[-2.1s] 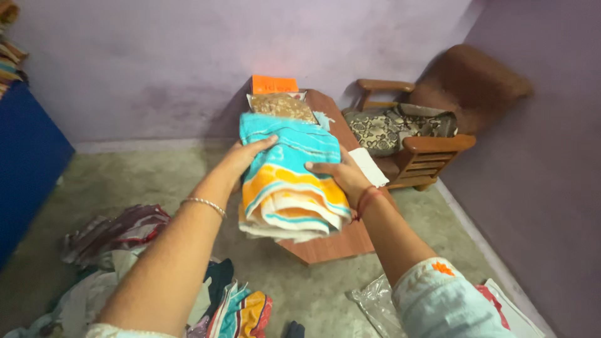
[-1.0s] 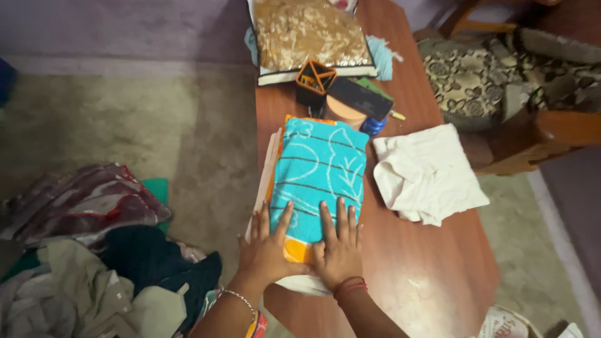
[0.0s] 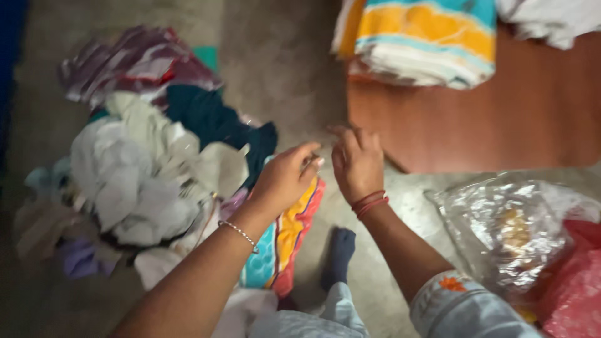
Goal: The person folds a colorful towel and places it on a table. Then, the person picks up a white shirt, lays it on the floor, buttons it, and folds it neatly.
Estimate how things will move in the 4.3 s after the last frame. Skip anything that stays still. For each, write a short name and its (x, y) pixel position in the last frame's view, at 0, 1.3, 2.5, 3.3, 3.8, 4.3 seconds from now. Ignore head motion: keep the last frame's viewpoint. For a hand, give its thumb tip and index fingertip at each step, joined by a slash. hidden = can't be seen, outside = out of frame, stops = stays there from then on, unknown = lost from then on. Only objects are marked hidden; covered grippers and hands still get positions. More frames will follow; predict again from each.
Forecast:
teal, yellow and coral striped towel: (286, 235) (270, 229) hidden hidden hidden hidden
left hand: (319, 162)/(316, 147) (243, 230)/(241, 227) unknown
right hand: (337, 147)/(334, 131) (253, 229)/(241, 222) unknown

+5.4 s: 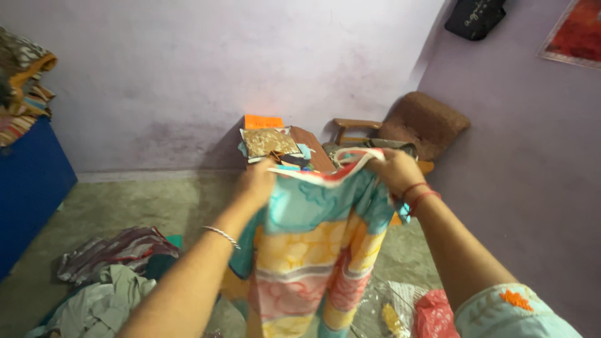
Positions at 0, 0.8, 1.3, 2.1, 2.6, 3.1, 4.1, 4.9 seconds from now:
teal, yellow and coral striped towel: (310, 258) (318, 245) (309, 250) (318, 256) (312, 274) (304, 283) (306, 287) (313, 310)
left hand: (274, 168)/(275, 167) (265, 166)/(266, 163) (244, 165)/(246, 163) (259, 169)/(260, 165) (322, 172)/(327, 148) (325, 186)/(324, 186) (314, 213)/(313, 213) (328, 235)/(332, 232)
right hand: (368, 162)/(370, 159) (358, 161)/(358, 157) (383, 163)/(387, 160) (381, 184)/(390, 180) (346, 179)/(345, 165) (326, 178)/(323, 171) (331, 209)/(332, 210) (331, 219)/(330, 221)

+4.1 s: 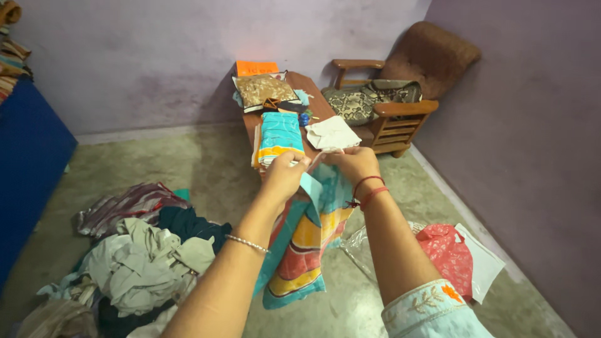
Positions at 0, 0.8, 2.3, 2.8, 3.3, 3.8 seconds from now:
teal, yellow and coral striped towel: (303, 235) (310, 255) (374, 263) (374, 257) (360, 252) (340, 246)
left hand: (308, 162)/(307, 163) (323, 183)/(327, 180) (372, 218)/(373, 201) (362, 214)/(360, 206) (342, 176)/(336, 170) (357, 185)/(353, 172)
right hand: (326, 157)/(327, 158) (326, 168)/(326, 170) (396, 164)/(393, 174) (411, 162)/(406, 172) (435, 168)/(433, 171) (372, 181)/(371, 179)

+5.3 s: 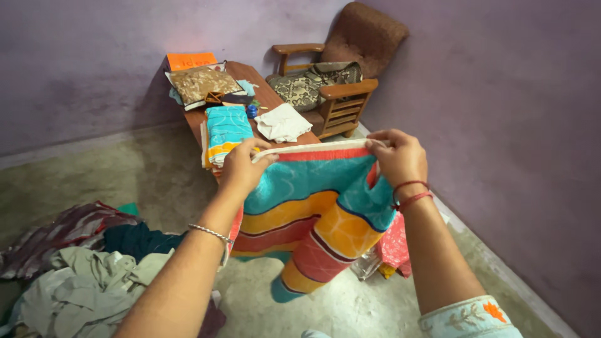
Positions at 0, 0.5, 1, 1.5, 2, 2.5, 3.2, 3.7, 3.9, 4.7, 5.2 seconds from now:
teal, yellow and coral striped towel: (315, 216) (306, 229) (311, 221) (320, 215) (312, 217) (292, 226) (271, 228) (286, 217) (293, 213) (259, 198) (253, 203)
left hand: (276, 158)/(265, 154) (298, 172)/(294, 160) (258, 176)/(266, 167) (248, 193)/(260, 185) (242, 163)/(233, 161) (240, 163)/(238, 174) (280, 142)/(277, 135) (265, 165)/(265, 144) (240, 168)/(258, 138) (259, 137)/(243, 115) (253, 134)/(252, 130)
right hand: (370, 143)/(375, 136) (325, 168)/(323, 167) (354, 152)/(360, 150) (368, 155)/(374, 151) (373, 156)/(377, 152) (351, 147)/(356, 151) (289, 149)/(282, 132) (295, 131)/(287, 115) (330, 119)/(325, 107) (280, 146)/(278, 135) (268, 173)/(261, 141)

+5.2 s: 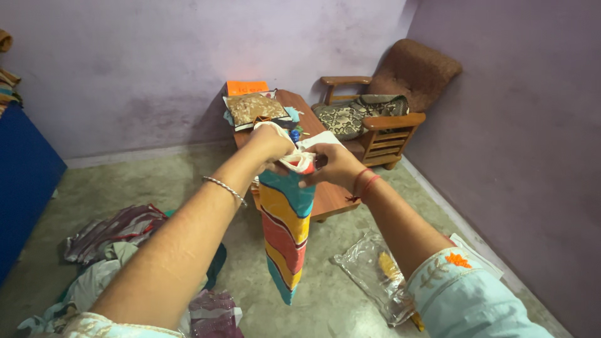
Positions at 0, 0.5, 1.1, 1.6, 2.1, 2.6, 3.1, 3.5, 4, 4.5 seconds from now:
teal, yellow and coral striped towel: (286, 214) (279, 208) (286, 218) (310, 197) (300, 215) (312, 206) (304, 194) (300, 193) (315, 186) (287, 162)
left hand: (293, 150)/(292, 147) (283, 153)/(284, 149) (295, 147)/(293, 138) (295, 186)/(290, 168) (289, 129)/(290, 125) (272, 165)/(290, 165) (277, 140)/(285, 138) (277, 134)/(268, 134) (295, 170)/(277, 110) (250, 117)/(238, 98)
right hand: (303, 187)/(300, 157) (311, 161)/(311, 153) (296, 172)/(302, 152) (349, 122)/(346, 110) (333, 201)/(319, 182) (333, 155)/(329, 149) (330, 160)/(335, 139) (323, 157)/(333, 131) (357, 108)/(338, 110) (317, 156)/(310, 147)

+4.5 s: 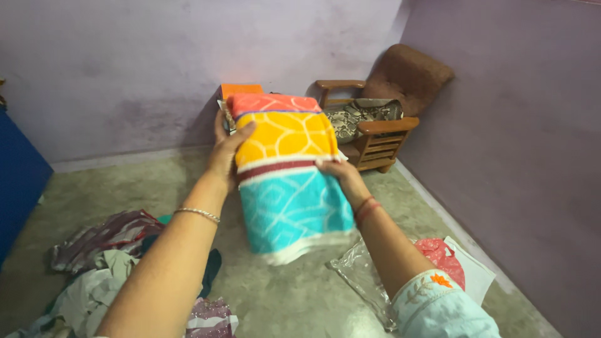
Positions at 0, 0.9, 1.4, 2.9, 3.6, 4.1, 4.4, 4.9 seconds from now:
teal, yellow and coral striped towel: (289, 172) (272, 142) (277, 119) (273, 150) stops
left hand: (253, 128)/(239, 107) (256, 136)/(252, 120) (264, 115)/(261, 104) (280, 189)/(278, 159) (278, 146)/(280, 145) (272, 123)/(275, 125) (272, 120)/(276, 122) (240, 145)/(245, 150)
right hand: (320, 165)/(312, 156) (292, 137)/(290, 115) (295, 116)/(288, 102) (283, 190)/(285, 162) (287, 162)/(278, 149) (288, 129)/(279, 130) (288, 122)/(281, 121) (254, 143)/(247, 145)

